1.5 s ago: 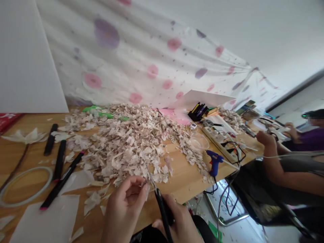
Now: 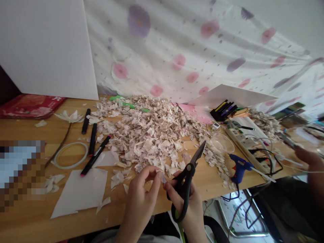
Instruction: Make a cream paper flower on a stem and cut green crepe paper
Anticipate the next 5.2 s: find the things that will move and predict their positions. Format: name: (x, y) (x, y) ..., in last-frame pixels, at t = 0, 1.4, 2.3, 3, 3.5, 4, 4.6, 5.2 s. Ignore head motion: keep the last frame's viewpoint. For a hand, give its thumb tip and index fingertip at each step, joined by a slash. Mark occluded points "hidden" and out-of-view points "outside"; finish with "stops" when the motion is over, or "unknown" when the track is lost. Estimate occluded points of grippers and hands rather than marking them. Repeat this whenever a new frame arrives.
black scissors: (187, 177) (171, 179) (165, 194) (165, 192) (165, 192) (170, 191) (183, 170) (185, 175)
trimmed cream paper petal: (163, 179) (154, 177) (159, 176) (158, 175) (157, 175) (154, 177) (161, 182) (160, 178)
left hand: (160, 172)/(161, 173) (151, 173)/(154, 172) (152, 178)/(156, 174) (151, 178)/(155, 174) (149, 177)/(155, 174) (150, 176)/(152, 171) (158, 185)/(162, 187) (156, 179)/(153, 173)
right hand: (166, 181)/(174, 175) (156, 197)/(163, 176) (148, 229)/(161, 186) (153, 221)/(162, 187) (154, 222)/(160, 190) (158, 216)/(161, 197) (161, 182)/(171, 172) (163, 180)/(170, 174)

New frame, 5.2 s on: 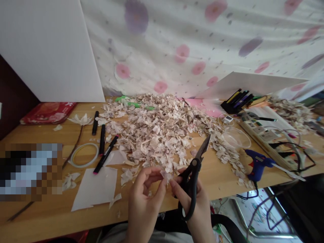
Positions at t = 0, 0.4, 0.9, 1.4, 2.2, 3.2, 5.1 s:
black scissors: (193, 173) (186, 176) (181, 188) (177, 189) (179, 185) (175, 189) (183, 187)
trimmed cream paper petal: (167, 176) (167, 175) (166, 172) (167, 173) (165, 170) (163, 169) (161, 176)
left hand: (163, 177)/(160, 172) (163, 172)/(157, 172) (162, 170)/(158, 167) (162, 172)/(160, 168) (160, 169)/(156, 165) (160, 167)/(154, 162) (161, 167)/(160, 168)
right hand: (170, 179)/(177, 172) (172, 190)/(173, 178) (177, 224)/(173, 184) (173, 224)/(174, 185) (174, 213)/(169, 195) (172, 219)/(167, 189) (173, 203)/(176, 178)

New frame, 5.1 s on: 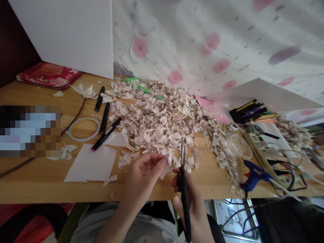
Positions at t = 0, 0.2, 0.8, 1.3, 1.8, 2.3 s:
black scissors: (183, 182) (176, 186) (175, 187) (181, 181) (192, 168) (184, 163)
trimmed cream paper petal: (166, 167) (166, 170) (166, 171) (165, 171) (167, 176) (161, 177)
left hand: (167, 159)/(165, 159) (169, 160)/(167, 163) (168, 161)/(167, 163) (166, 161)/(166, 163) (167, 169)/(168, 169) (152, 162)/(155, 161)
right hand: (172, 195)/(176, 172) (168, 202)/(174, 175) (165, 202)/(168, 177) (175, 198)/(167, 183) (166, 177)/(172, 169) (162, 172)/(168, 166)

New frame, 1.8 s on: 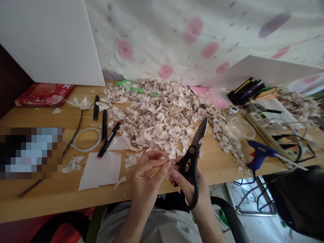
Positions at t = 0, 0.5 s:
black scissors: (193, 158) (185, 154)
left hand: (169, 163)/(170, 163) (154, 159)/(157, 158)

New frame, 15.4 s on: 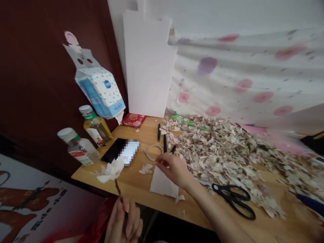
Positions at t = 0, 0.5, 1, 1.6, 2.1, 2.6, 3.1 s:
cream paper flower on a stem: (175, 174) (145, 175) (115, 176) (159, 185) (149, 173) (160, 176) (162, 180)
small cream paper petal: (147, 168) (147, 168) (153, 159) (197, 177) (189, 173) (177, 169) (194, 161)
right hand: (158, 163)/(155, 164) (144, 163)/(146, 160) (155, 154)/(156, 156) (193, 166)/(195, 162) (193, 176)/(192, 178) (179, 172)/(182, 174) (193, 163)/(197, 170)

